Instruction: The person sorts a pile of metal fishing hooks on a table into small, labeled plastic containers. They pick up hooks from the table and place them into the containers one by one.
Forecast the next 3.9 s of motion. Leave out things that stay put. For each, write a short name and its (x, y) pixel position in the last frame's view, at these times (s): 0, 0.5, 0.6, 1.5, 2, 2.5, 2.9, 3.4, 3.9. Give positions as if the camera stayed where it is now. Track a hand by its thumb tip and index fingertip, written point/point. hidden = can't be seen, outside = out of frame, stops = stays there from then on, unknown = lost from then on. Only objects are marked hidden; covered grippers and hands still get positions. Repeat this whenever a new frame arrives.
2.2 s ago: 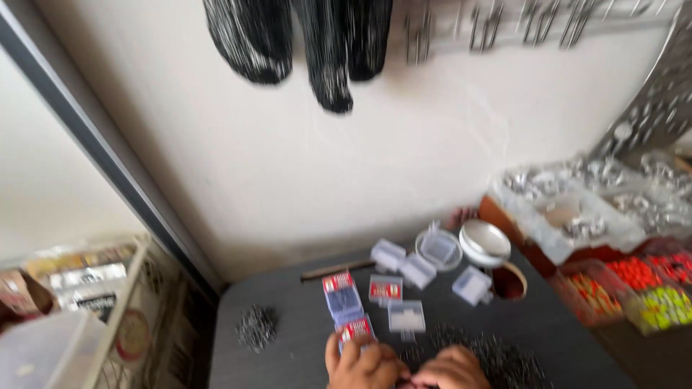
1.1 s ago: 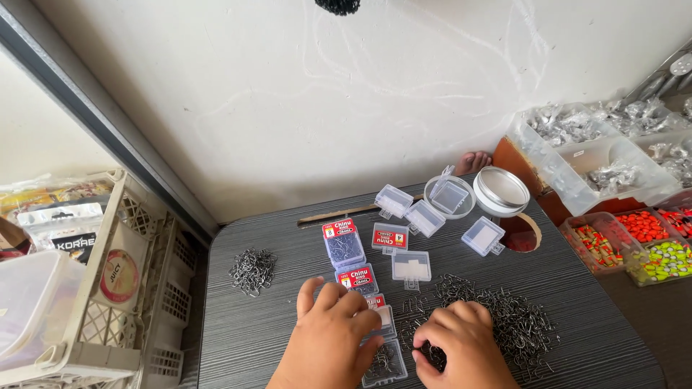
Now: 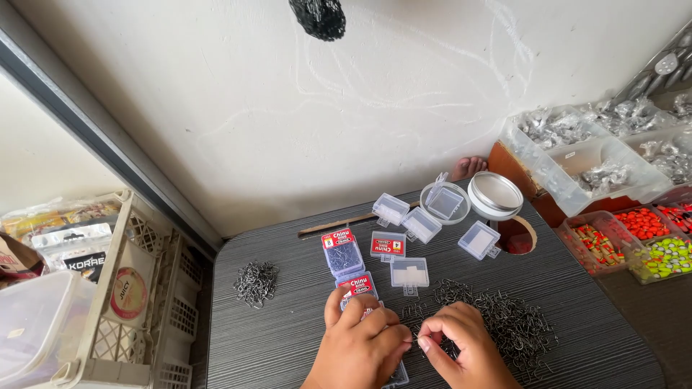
left hand: (410, 332)/(404, 333) (385, 366)/(387, 350) (388, 363)/(391, 341) (411, 338)/(408, 328) (416, 336)/(408, 326) (409, 329)/(402, 324) (402, 325)/(399, 322) (413, 332)/(410, 329) (405, 329)/(401, 326)
right hand: (422, 337)/(426, 343) (422, 328)/(416, 322) (416, 333)/(406, 322) (417, 333)/(419, 332) (418, 332)/(420, 327) (419, 333)/(419, 327) (424, 328)/(422, 315) (416, 338)/(420, 334) (427, 330)/(429, 326)

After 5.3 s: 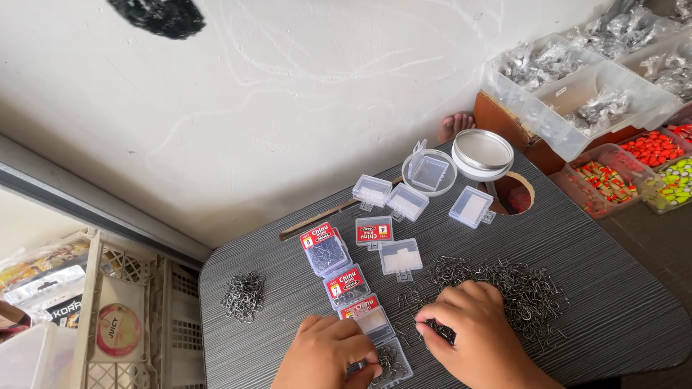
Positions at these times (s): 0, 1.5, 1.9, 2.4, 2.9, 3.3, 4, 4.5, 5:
left hand: (379, 366)/(368, 361) (374, 354)/(368, 352) (376, 358)/(367, 348) (404, 338)/(400, 325) (385, 337)/(381, 337) (373, 348)/(370, 359) (376, 344)/(376, 330) (386, 332)/(386, 322) (371, 322)/(378, 318)
right hand: (419, 326)/(423, 325) (419, 319)/(419, 314) (409, 327)/(410, 323) (410, 335)/(413, 332) (416, 323)/(416, 316) (416, 321)/(410, 312) (407, 321)/(410, 318) (423, 309)/(419, 308) (417, 322)/(419, 319)

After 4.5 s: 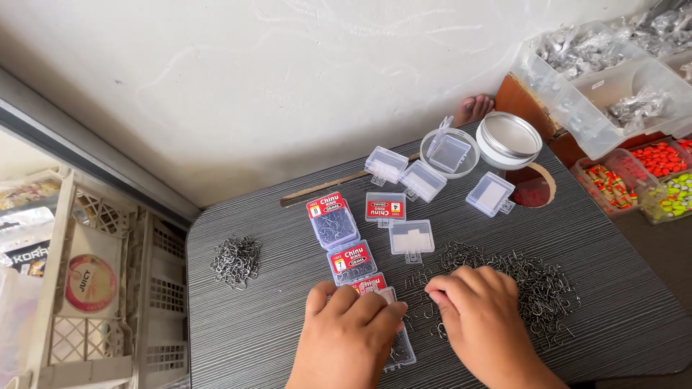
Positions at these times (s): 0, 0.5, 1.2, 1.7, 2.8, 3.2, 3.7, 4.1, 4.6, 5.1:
small metal fishing hook: hidden hidden hidden hidden (426, 301) (422, 331) hidden hidden hidden hidden
left hand: (398, 317)/(400, 307) (384, 305)/(392, 301) (388, 304)/(388, 294) (386, 303)/(387, 295) (397, 310)/(396, 298) (420, 328)/(408, 327) (397, 351)/(381, 333) (398, 347)/(385, 325) (414, 317)/(408, 311) (390, 302)/(389, 297)
right hand: (434, 296)/(430, 294) (424, 308)/(427, 305) (418, 309)/(424, 303) (417, 336)/(419, 333) (430, 305)/(430, 302) (431, 332)/(433, 330) (466, 315)/(459, 311) (442, 315)/(440, 310) (432, 304)/(425, 294) (430, 310)/(428, 300)

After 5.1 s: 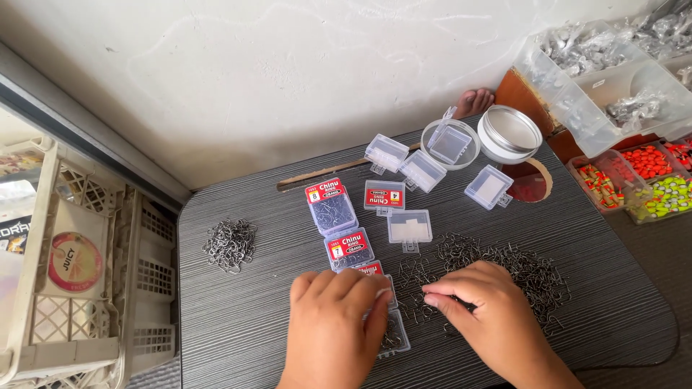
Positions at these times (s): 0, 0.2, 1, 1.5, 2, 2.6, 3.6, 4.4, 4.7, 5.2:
small metal fishing hook: (422, 294) (397, 322) hidden hidden hidden hidden hidden hidden hidden hidden
left hand: (388, 291)/(387, 286) (370, 283)/(370, 279) (373, 284)/(373, 283) (374, 286)/(375, 283) (386, 292)/(385, 289) (412, 307)/(415, 289) (407, 298)/(405, 303) (364, 331)/(372, 320) (363, 316)/(370, 302) (361, 300)/(366, 293)
right hand: (425, 301)/(424, 290) (405, 327)/(399, 319) (431, 316)/(431, 303) (421, 316)/(427, 305) (420, 309)/(425, 307) (426, 313)/(432, 318) (420, 309)/(421, 310) (463, 285)/(457, 280) (441, 331)/(446, 329) (430, 328)/(438, 332)

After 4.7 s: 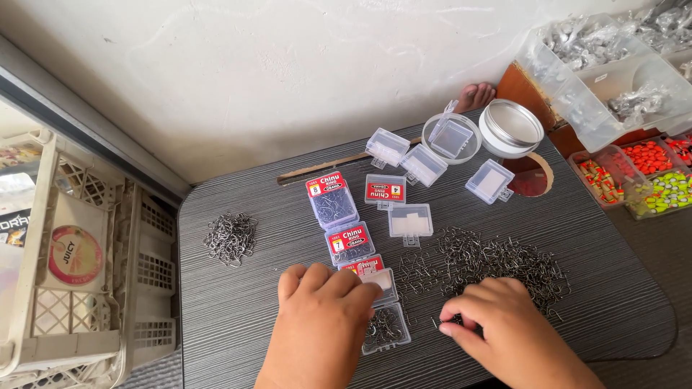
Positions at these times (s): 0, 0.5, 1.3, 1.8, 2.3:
left hand: (364, 310)/(371, 297) (363, 294)/(367, 287) stops
right hand: (442, 325)/(447, 324) (431, 322)/(439, 326) (427, 286)/(422, 280) (420, 300)/(423, 294) (429, 299)/(431, 299)

